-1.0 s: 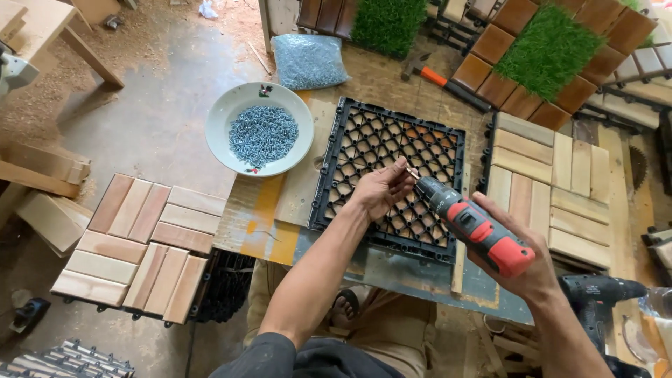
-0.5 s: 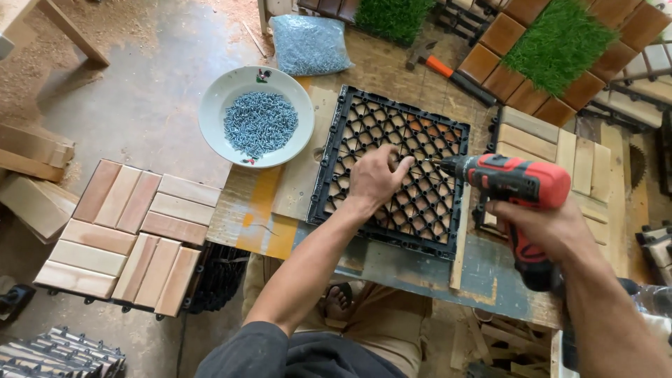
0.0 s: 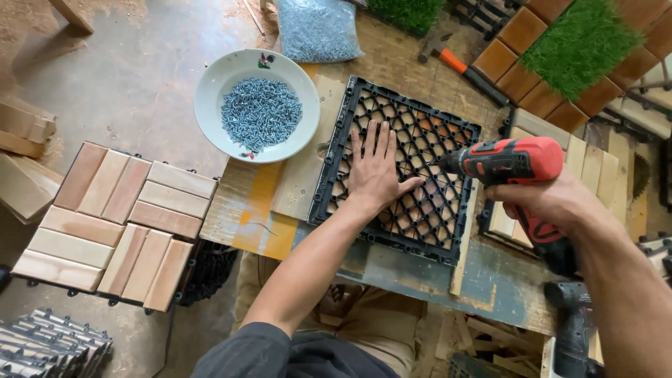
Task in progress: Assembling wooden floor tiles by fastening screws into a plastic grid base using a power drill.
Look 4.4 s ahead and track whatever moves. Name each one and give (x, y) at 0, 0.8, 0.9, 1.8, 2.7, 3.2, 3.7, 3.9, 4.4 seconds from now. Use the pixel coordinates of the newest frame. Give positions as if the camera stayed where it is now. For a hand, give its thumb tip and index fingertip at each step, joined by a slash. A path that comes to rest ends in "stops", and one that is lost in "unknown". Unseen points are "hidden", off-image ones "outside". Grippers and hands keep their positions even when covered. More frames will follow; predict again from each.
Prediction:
red and black cordless drill: (509, 165) (506, 146) (508, 148) (500, 146) (524, 208) (521, 212) (507, 221) (542, 179) (519, 140)
small metal screw: hidden hidden hidden hidden (415, 151) (420, 147) (424, 166) (450, 147) (433, 144)
left hand: (425, 181)/(393, 129) (418, 177)/(400, 135) (401, 157)/(391, 126) (269, 119)/(261, 123) (403, 137)/(406, 143) (411, 138)/(414, 148) (420, 153)/(421, 167) (425, 150)/(407, 148) (426, 175)/(389, 121)
right hand: (490, 196)/(497, 196) (489, 179)/(485, 150) (490, 183)/(492, 149) (491, 183)/(481, 154) (494, 229)/(499, 228) (492, 233)/(497, 214) (492, 249)/(504, 184) (515, 207)/(524, 170) (502, 173)/(496, 146)

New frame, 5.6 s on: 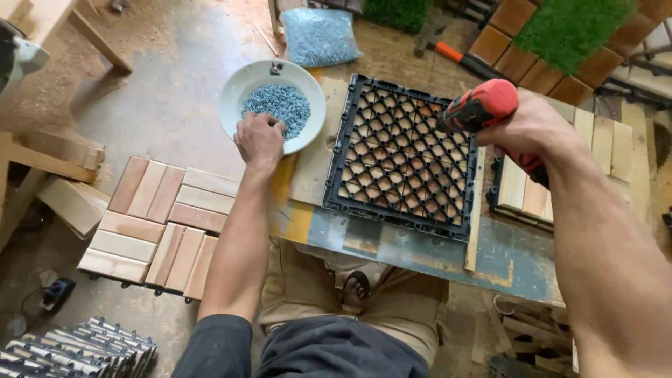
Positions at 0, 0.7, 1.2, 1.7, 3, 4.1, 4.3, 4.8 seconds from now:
red and black cordless drill: (483, 110) (483, 168) (485, 168) (466, 117) (450, 110) (472, 173) (468, 182) (443, 112)
small metal screw: hidden hidden hidden hidden hidden (386, 138) (391, 148) (365, 128)
left hand: (282, 124)/(278, 125) (379, 128)/(386, 125) (395, 128)/(405, 146) (408, 158)/(378, 117) (279, 116)/(274, 114) (378, 127)/(384, 137) (386, 134)/(389, 145) (391, 157)/(361, 116)
right hand: (483, 143)/(472, 111) (455, 192)/(466, 180) (468, 195)/(473, 136) (457, 149)/(450, 117) (449, 145)/(443, 123) (447, 196)/(460, 147) (461, 205)/(457, 150) (431, 146)/(427, 127)

